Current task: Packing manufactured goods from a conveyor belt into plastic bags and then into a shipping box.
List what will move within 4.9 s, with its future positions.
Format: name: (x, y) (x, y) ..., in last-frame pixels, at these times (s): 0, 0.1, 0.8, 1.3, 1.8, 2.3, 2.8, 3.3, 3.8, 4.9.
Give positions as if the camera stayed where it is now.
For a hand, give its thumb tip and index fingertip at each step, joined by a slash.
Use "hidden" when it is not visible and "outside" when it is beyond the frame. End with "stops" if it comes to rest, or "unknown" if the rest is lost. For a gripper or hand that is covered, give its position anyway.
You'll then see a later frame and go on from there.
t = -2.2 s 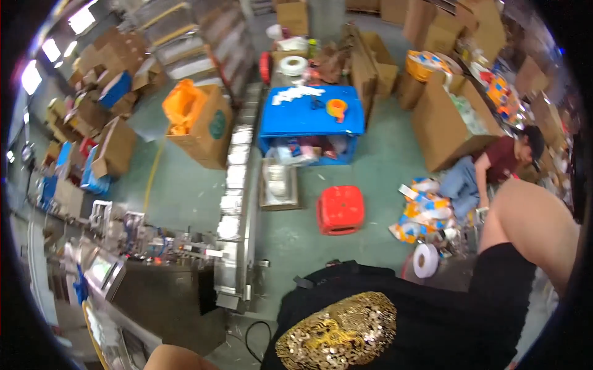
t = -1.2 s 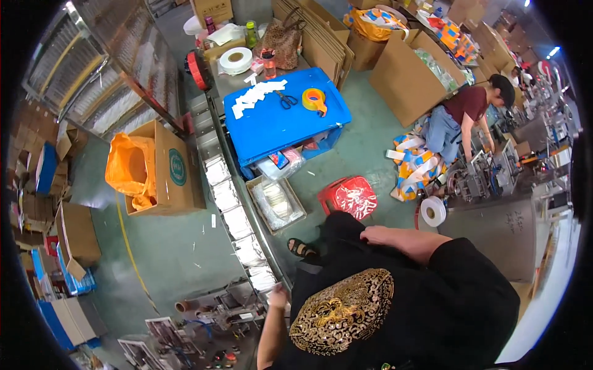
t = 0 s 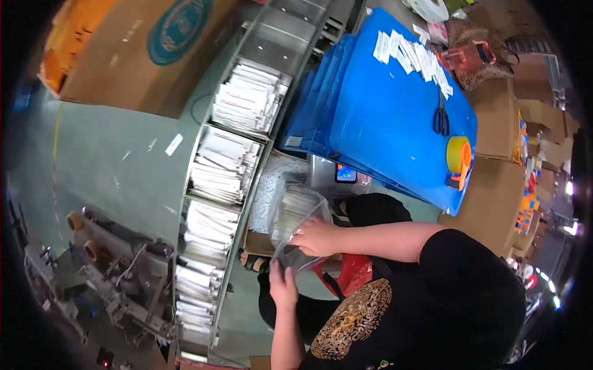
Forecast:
clear plastic bag: (298, 227) (298, 226) (295, 204) (300, 203) (311, 197) (315, 197) (315, 207) (315, 202) (311, 199) (299, 209)
bunch of white packets: (197, 282) (197, 282) (197, 282) (197, 282) (197, 282) (196, 281) (197, 285) (199, 281) (208, 278) (296, 207)
left hand: (291, 271)/(278, 261) (279, 272)/(264, 257) (295, 256)/(276, 239) (311, 248)/(282, 231) (315, 246)/(292, 228) (324, 251)/(290, 229) (325, 263)/(290, 243) (312, 254)/(292, 236) (310, 249)/(298, 234) (301, 258)/(273, 239)
right hand: (305, 249)/(296, 243) (298, 244)/(285, 234) (286, 271)/(276, 259) (232, 289)/(215, 274) (200, 319)/(187, 293) (192, 306)/(182, 267) (199, 313)/(180, 283) (197, 303)/(181, 277) (211, 304)/(193, 284) (290, 225)/(293, 185)

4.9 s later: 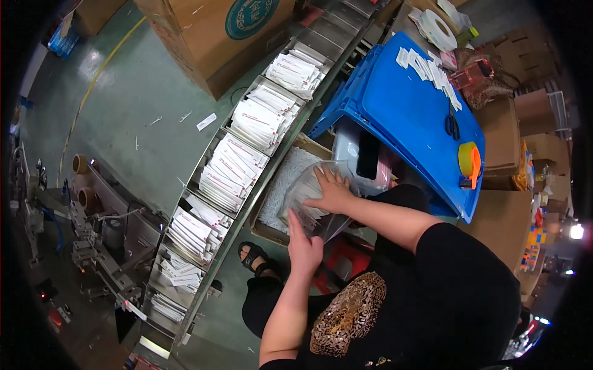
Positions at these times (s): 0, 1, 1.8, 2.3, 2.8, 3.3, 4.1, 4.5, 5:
clear plastic bag: (317, 199) (316, 204) (322, 192) (315, 206) (319, 199) (328, 185) (315, 207) (313, 207) (299, 226)
bunch of white packets: (181, 273) (181, 273) (187, 268) (187, 263) (184, 268) (185, 261) (186, 268) (179, 278) (318, 207)
left hand: (315, 236)/(290, 209) (327, 242)/(306, 211) (330, 216)/(318, 196) (331, 232)/(314, 209) (335, 236)/(325, 210) (347, 221)/(335, 204) (334, 234)/(316, 210) (333, 233)/(313, 212) (318, 234)/(297, 209)
right hand: (307, 207)/(316, 169) (322, 202)/(318, 171) (185, 262)/(182, 241) (191, 259)/(174, 241) (192, 268)/(176, 243) (200, 280)/(197, 275) (176, 272)/(180, 256) (174, 288)/(169, 261) (319, 212)/(303, 191)

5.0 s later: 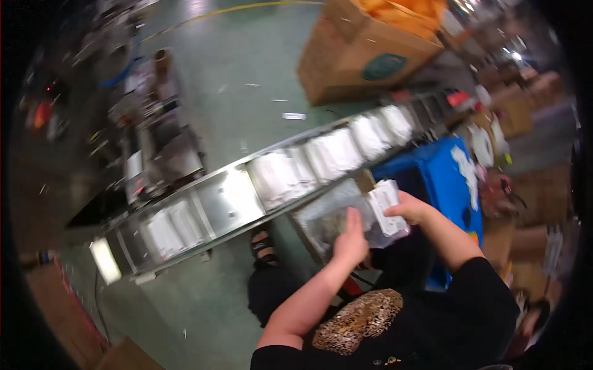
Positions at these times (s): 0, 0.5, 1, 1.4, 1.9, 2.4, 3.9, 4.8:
clear plastic bag: (350, 225) (366, 222) (364, 218) (387, 202) (388, 203) (383, 208) (372, 217) (378, 203)
bunch of white packets: (387, 209) (370, 216) hidden hidden hidden hidden hidden hidden
bunch of white packets: (283, 176) (283, 176) (283, 176) (279, 175) (271, 180) (270, 180) (359, 213) hidden
left hand: (361, 238)/(357, 211) (365, 250)/(362, 219) (369, 244)/(366, 213) (382, 238)/(377, 224) (385, 235)/(377, 218) (373, 227)/(371, 217) (364, 234)/(356, 204) (364, 230)/(360, 215)
right hand: (385, 214)/(374, 197) (370, 216)/(382, 196) (368, 209)/(370, 198) (279, 167)/(295, 151) (258, 186)/(285, 155) (257, 192)/(282, 151) (360, 215)/(365, 196) (261, 191)/(267, 166)

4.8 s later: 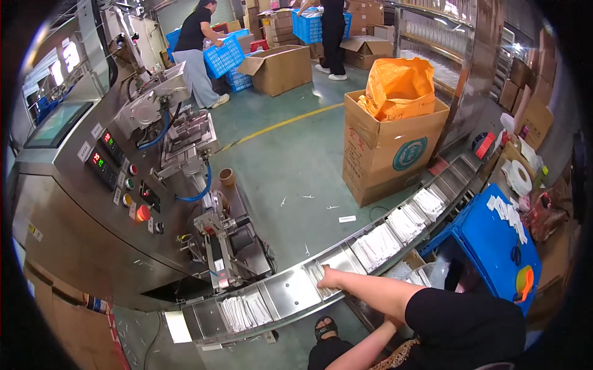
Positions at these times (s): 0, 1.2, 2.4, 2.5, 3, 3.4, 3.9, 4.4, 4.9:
clear plastic bag: (424, 277) (415, 291) (414, 298) (409, 299) (406, 297) (407, 298) (411, 297) (412, 292) (418, 286)
bunch of white packets: (323, 279) (415, 280) hidden hidden hidden hidden hidden hidden hidden
bunch of white packets: (375, 247) (375, 247) (373, 247) (371, 246) (364, 250) (365, 250) (368, 245) (433, 262) (424, 276)
left hand: (413, 304)/(410, 292) (408, 303)/(396, 283) (408, 310)/(402, 287) (408, 310)/(402, 288) (409, 307)/(403, 285) (407, 308)/(402, 286) (406, 306)/(399, 285) (398, 303)/(389, 282) (408, 309)/(401, 285)
right hand: (318, 285)/(323, 266) (415, 286)/(416, 271) (377, 254)/(385, 233) (369, 257)/(381, 232) (355, 255)/(376, 226) (354, 260)/(369, 232) (367, 249)/(371, 226) (434, 264)/(429, 245) (399, 303)/(410, 273)

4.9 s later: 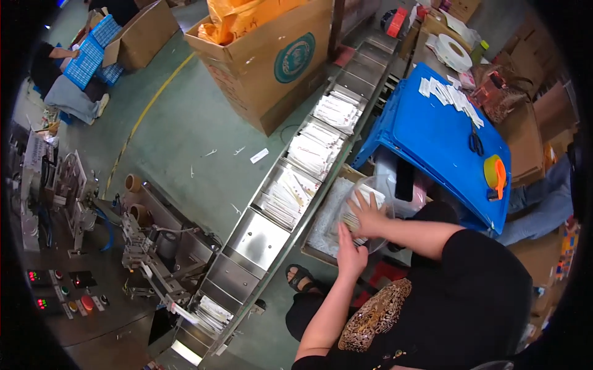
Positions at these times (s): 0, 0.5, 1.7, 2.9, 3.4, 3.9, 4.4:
clear plastic bag: (364, 215) (357, 228) (351, 230) (355, 231) (364, 218) (364, 210) (356, 229)
bunch of white packets: (287, 196) (288, 201) (291, 197) (290, 199) (339, 184) (361, 200) hidden
right hand: (350, 238)/(349, 200) (298, 206)/(290, 182) (277, 209)/(277, 186) (281, 210)/(276, 192) (336, 193)/(323, 174) (346, 229)/(345, 204) (283, 195)/(289, 189)

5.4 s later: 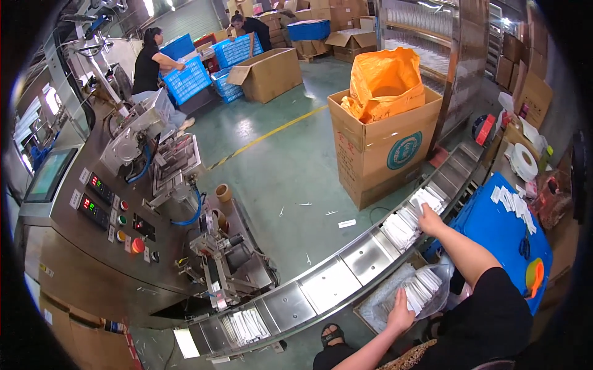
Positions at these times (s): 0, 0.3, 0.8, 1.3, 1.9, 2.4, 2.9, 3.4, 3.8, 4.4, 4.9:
bunch of white packets: (401, 228) (402, 228) (401, 230) (399, 229) (398, 229) (399, 225) (430, 261) (423, 279) stops
right hand: (423, 215)/(423, 206) (417, 218)/(418, 213) (412, 217)/(413, 206) (391, 239)/(407, 209) (388, 238)/(397, 212) (394, 234)/(402, 212) (429, 276)/(433, 248) (407, 293)/(421, 267) (409, 288)/(419, 264) (391, 228)/(404, 212) (390, 236)/(392, 221)

